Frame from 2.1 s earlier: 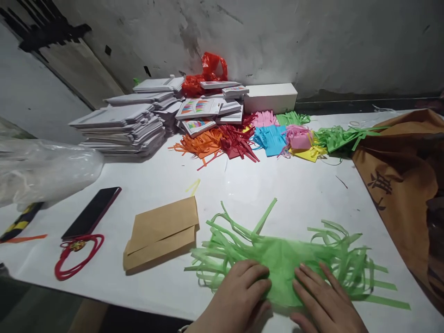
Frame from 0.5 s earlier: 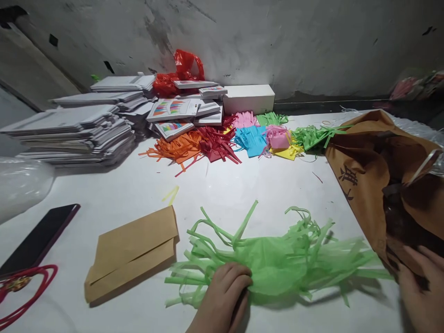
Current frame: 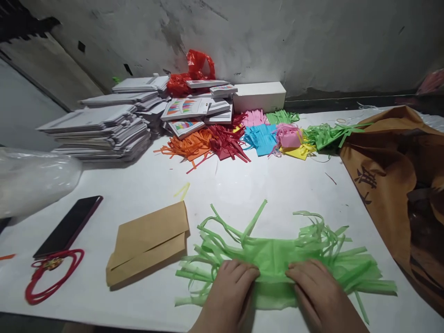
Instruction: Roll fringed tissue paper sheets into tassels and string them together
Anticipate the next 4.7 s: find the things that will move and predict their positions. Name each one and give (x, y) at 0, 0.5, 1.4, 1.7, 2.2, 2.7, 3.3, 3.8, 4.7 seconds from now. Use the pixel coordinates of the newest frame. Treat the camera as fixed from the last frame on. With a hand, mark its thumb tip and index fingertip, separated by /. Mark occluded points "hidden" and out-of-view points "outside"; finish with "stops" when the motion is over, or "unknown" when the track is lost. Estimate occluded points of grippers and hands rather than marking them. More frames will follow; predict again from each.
green fringed tissue sheet: (273, 266) (276, 254) (268, 259) (268, 257) (264, 255) (270, 262) (267, 260) (263, 259) (274, 259)
left hand: (246, 281)/(262, 279) (246, 245)/(252, 248) (250, 266)/(254, 272) (247, 251)/(245, 260) (251, 250)/(251, 249) (253, 263)/(255, 271) (248, 258)/(255, 262) (256, 257)/(259, 266) (262, 259)/(261, 268)
right hand: (297, 279)/(284, 275) (300, 245)/(298, 241) (289, 266)/(279, 271) (287, 255)/(287, 268) (280, 271)/(267, 264) (291, 274)/(278, 269) (286, 265)/(274, 260) (270, 263)/(264, 277) (291, 253)/(284, 261)

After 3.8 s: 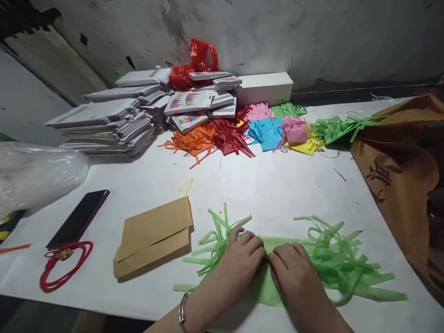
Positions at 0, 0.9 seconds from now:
green fringed tissue sheet: (268, 255) (279, 256)
right hand: (275, 260)/(269, 273) (298, 251)/(289, 259)

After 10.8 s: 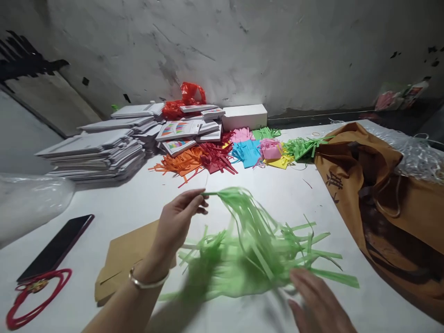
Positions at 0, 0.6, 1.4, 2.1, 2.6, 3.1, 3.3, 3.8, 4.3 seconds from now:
green fringed tissue sheet: (248, 220) (232, 200) stops
green fringed tissue sheet: (246, 268) (255, 268) (252, 258) (260, 259) (260, 260) (261, 262) (253, 268) (254, 265) (249, 262)
left hand: (203, 197)/(205, 192) (241, 290)/(248, 289) (233, 255)/(233, 263) (241, 267)/(248, 273) (236, 267)/(247, 270) (234, 271)/(248, 274) (238, 278)/(249, 283) (234, 258)/(235, 272) (235, 256)/(234, 268)
right hand: (298, 298)/(291, 277) (274, 299)/(265, 296) (272, 257)/(262, 251) (284, 264)/(276, 250) (290, 264)/(277, 247) (319, 275)/(310, 255) (264, 281)/(254, 276) (274, 263)/(278, 275) (266, 273)/(254, 270)

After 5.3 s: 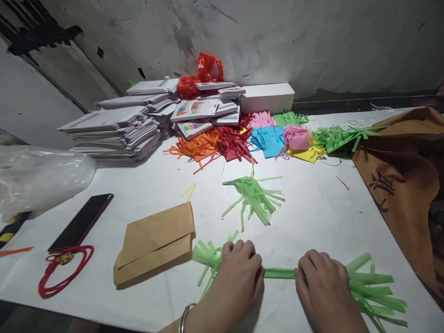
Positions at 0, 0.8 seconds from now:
green fringed tissue sheet: (279, 273) (272, 278)
left hand: (257, 266)/(259, 274) (260, 273)/(267, 281)
right hand: (301, 267)/(301, 275) (285, 278)/(278, 289)

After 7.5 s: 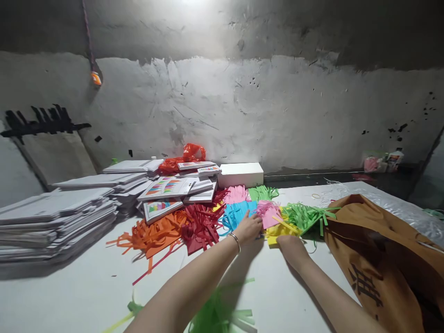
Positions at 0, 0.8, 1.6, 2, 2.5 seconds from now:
left hand: (263, 235)/(264, 229) (276, 240)/(274, 234) (290, 248)/(288, 245) (297, 252)/(292, 251) (296, 251)/(292, 250)

